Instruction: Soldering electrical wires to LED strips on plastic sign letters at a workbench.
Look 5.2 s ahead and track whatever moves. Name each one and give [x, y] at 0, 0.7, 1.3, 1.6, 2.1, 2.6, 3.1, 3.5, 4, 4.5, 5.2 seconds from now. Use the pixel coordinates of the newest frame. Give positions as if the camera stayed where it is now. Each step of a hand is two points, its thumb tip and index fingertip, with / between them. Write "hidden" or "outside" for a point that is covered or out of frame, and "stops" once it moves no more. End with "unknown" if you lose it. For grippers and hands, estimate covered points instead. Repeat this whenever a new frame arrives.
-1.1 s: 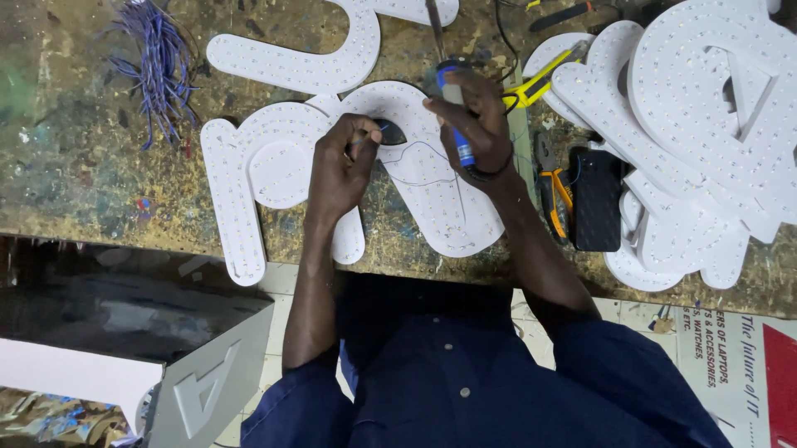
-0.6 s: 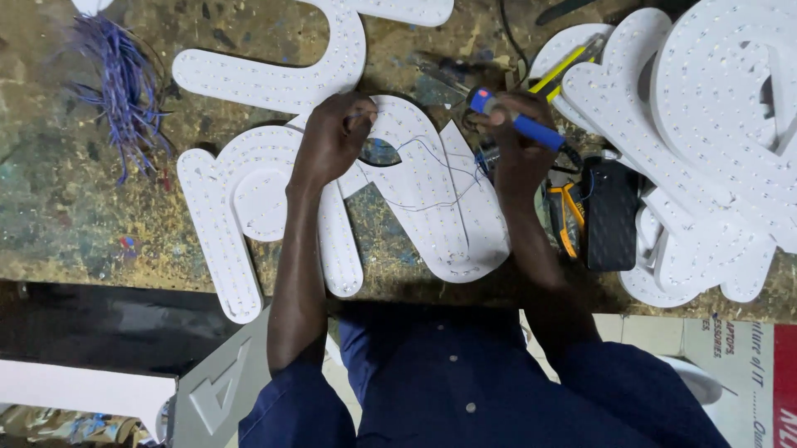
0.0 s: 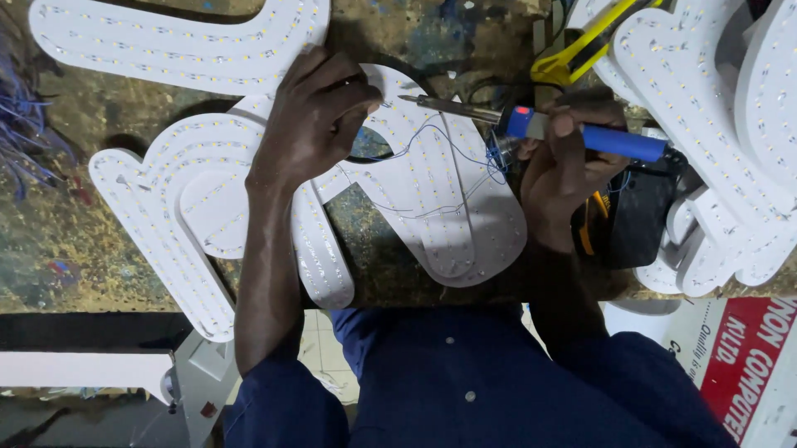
blue soldering iron: [536, 124] [524, 124] [525, 122] [526, 122] [528, 124] [525, 123] [533, 121] [541, 118] [546, 116] [562, 88] [527, 35]
thin blue wire: [423, 128] [420, 133] [420, 134] [421, 133] [419, 134] [418, 136] [419, 136] [423, 135] [422, 137] [421, 147] [420, 147]
left hand: [366, 95]/[376, 107] [361, 95]/[374, 101] [369, 93]/[372, 99] [369, 93]/[372, 100] [368, 92]/[379, 97] [365, 95]/[378, 98] [369, 93]/[374, 97] [369, 95]/[377, 97] [366, 97]/[371, 101] [356, 113]/[370, 100] [348, 131]/[353, 120]
right hand: [559, 115]/[562, 127] [545, 116]/[556, 125] [551, 117]/[561, 122] [546, 113]/[555, 123] [555, 120]/[581, 121] [549, 113]/[556, 123] [559, 111]/[564, 119] [569, 108]/[569, 119] [579, 105]/[574, 119] [595, 99]/[588, 81] [540, 81]/[529, 42]

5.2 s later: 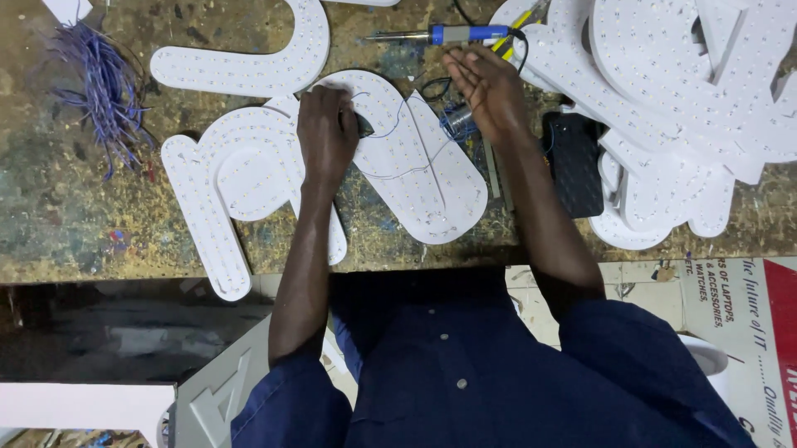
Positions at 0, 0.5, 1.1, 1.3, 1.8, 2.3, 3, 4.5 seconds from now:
metal snips with black and orange handles: hidden hidden hidden outside outside outside [421, 97] [409, 112]
left hand: [345, 106]/[349, 100] [348, 100]/[354, 96] [424, 84]/[419, 67] [514, 40]/[514, 27] outside outside [385, 141]/[382, 114] [343, 113]/[347, 107]
right hand: [471, 59]/[463, 44] [519, 83]/[510, 76] [559, 91]/[550, 80] [555, 49]/[550, 33] [580, 32]/[580, 14] [583, 9]/outside [401, 125]/[399, 110] [426, 165]/[422, 142]

